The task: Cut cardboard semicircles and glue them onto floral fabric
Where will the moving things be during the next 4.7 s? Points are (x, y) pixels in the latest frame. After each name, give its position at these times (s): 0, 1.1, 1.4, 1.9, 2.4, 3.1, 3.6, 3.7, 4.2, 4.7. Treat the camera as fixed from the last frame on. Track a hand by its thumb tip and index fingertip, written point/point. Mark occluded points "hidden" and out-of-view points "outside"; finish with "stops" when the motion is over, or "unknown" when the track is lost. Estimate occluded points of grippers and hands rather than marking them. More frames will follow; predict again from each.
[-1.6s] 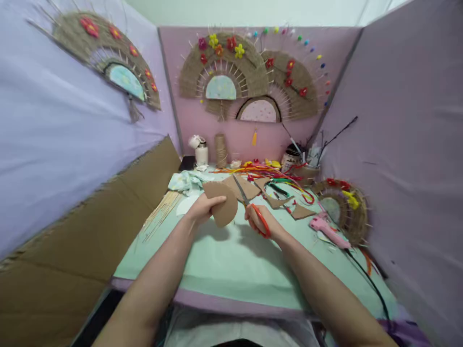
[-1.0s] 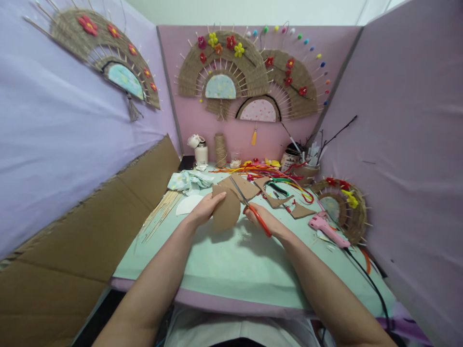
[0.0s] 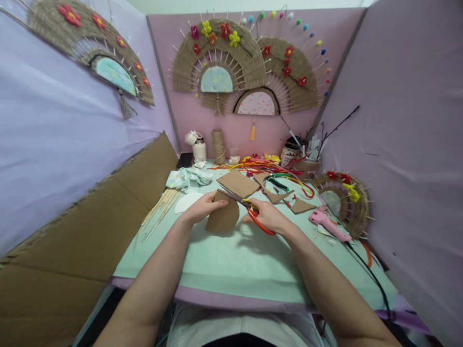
red and yellow handled scissors: (250, 208) (251, 204) (251, 206) (250, 208) (251, 208) (258, 196) (259, 195) (260, 195) (269, 190) (295, 189)
cardboard semicircle: (224, 213) (222, 213) (222, 213) (223, 216) (223, 218) (219, 194) (227, 198) (226, 197) (244, 195) (271, 178)
left hand: (229, 203)/(233, 199) (228, 196)/(231, 194) (228, 195)/(233, 196) (231, 201)/(235, 203) (232, 202)/(232, 206) (205, 181)/(209, 178) (213, 185)/(217, 181) (213, 184)/(216, 179) (221, 186)/(226, 185) (227, 192)/(227, 190)
right hand: (244, 218)/(248, 212) (246, 212)/(250, 210) (244, 217)/(244, 206) (243, 217)/(246, 210) (244, 214)/(252, 213) (250, 194)/(251, 206) (246, 198)/(250, 203) (246, 200)/(253, 202) (254, 194)/(263, 194) (281, 179)/(287, 186)

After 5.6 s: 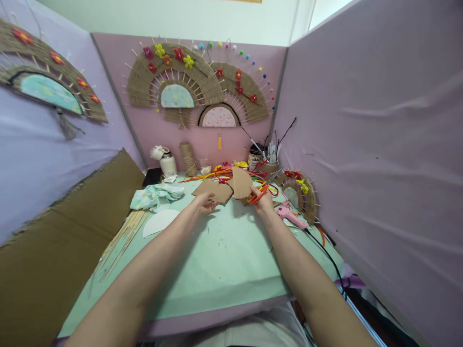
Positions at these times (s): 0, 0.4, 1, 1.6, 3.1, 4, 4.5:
red and yellow handled scissors: (262, 190) (258, 193) (259, 192) (260, 191) (256, 190) (253, 189) (231, 204)
cardboard semicircle: (242, 183) (237, 189) (238, 188) (238, 189) (234, 186) (231, 183) (218, 213)
rectangular cardboard piece: (213, 191) (210, 184) (203, 170) (204, 213) (203, 188) (192, 192) (211, 213)
right hand: (250, 184)/(256, 189) (244, 188)/(251, 191) (245, 188)/(252, 191) (246, 188)/(252, 191) (242, 189)/(247, 191) (238, 190)/(245, 190) (228, 212)/(230, 209)

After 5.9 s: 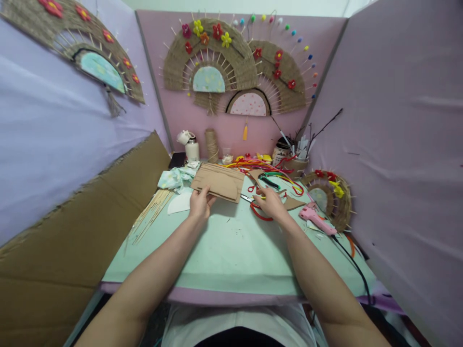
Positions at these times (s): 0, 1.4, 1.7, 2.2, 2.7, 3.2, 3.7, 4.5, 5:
cardboard semicircle: (220, 185) (232, 229) stops
rectangular cardboard piece: (218, 182) (230, 224) stops
left hand: (209, 185)/(206, 184) (223, 239)/(231, 232) (225, 242)/(231, 234) (258, 262)/(246, 232) (232, 249)/(241, 232) (231, 249)/(241, 234) (226, 244)/(237, 233) (220, 242)/(226, 235) (258, 256)/(242, 227)
right hand: (252, 197)/(253, 196) (248, 242)/(241, 225) (248, 240)/(242, 226) (248, 240)/(241, 226) (254, 234)/(244, 224) (256, 234)/(245, 224) (250, 243)/(245, 224) (250, 238)/(245, 225) (250, 239)/(244, 226)

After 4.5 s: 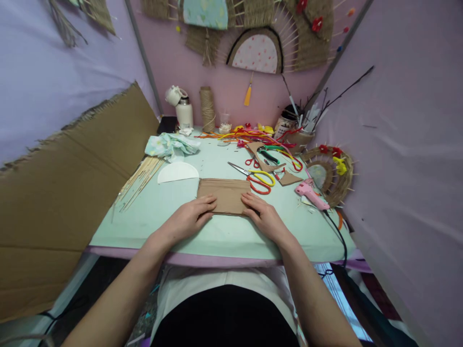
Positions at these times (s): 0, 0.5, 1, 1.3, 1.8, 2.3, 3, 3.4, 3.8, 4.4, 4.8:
pen with red cap: hidden hidden hidden hidden hidden hidden (248, 162) (209, 172) (197, 190) (195, 193) (195, 193)
curved cardboard offcut: (263, 159) (263, 159) (263, 159) (263, 159) (258, 151) (279, 171) (274, 159) (271, 152) stops
left hand: (212, 213)/(219, 206) (250, 226)/(236, 200) (252, 230)/(237, 200) (251, 229)/(236, 200) (250, 227)/(235, 200) (251, 227)/(236, 200) (253, 231)/(236, 200) (253, 232)/(236, 199) (252, 230)/(238, 201) stops
right hand: (243, 209)/(239, 197) (243, 211)/(239, 198) (243, 210)/(238, 197) (248, 204)/(243, 194) (259, 160)/(262, 155) (278, 155)/(277, 151) (248, 163)/(247, 158) (201, 180)/(205, 184) (193, 198)/(196, 202) (192, 201)/(197, 206) (192, 202)/(196, 206)

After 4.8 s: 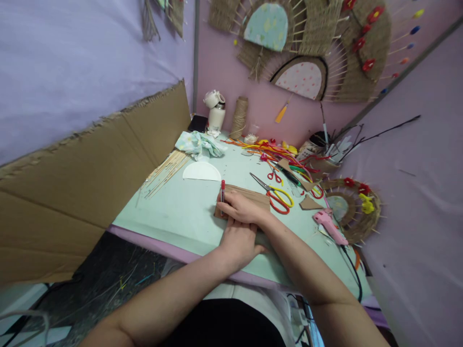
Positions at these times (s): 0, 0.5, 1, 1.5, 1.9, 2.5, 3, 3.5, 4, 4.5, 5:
pen with red cap: (222, 197) (226, 191) (236, 186) (239, 185) (246, 185) (258, 188) (266, 192) (275, 200) (281, 211) (286, 222) (288, 236)
right hand: (217, 204)/(221, 210) (221, 198)/(223, 202) (228, 192)/(230, 199) (232, 190)/(232, 195) (238, 188)/(238, 194) (248, 189)/(247, 195) (257, 193)/(254, 198) (266, 200)/(263, 203) (270, 208)/(268, 209) (275, 218)/(272, 218) (277, 228)/(274, 230)

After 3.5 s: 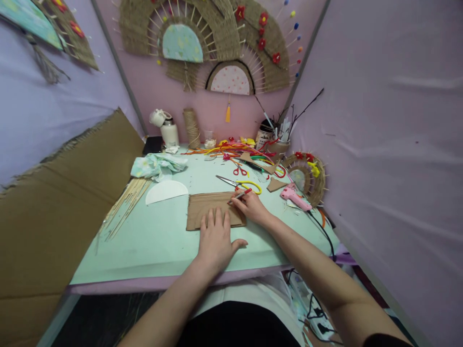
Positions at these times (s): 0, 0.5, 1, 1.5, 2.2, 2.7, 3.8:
cardboard semicircle: (217, 215) (217, 215) (217, 215) (217, 215) (217, 215) (219, 213) (250, 169)
pen with red cap: (240, 196) (248, 203) (254, 212) (257, 224) (268, 229) (249, 213) hidden
right hand: (232, 198)/(231, 202) (238, 205)/(237, 206) (243, 212)/(241, 213) (246, 221)/(244, 223) (255, 226)/(253, 229) (241, 210)/(239, 205) (262, 167)/(267, 163)

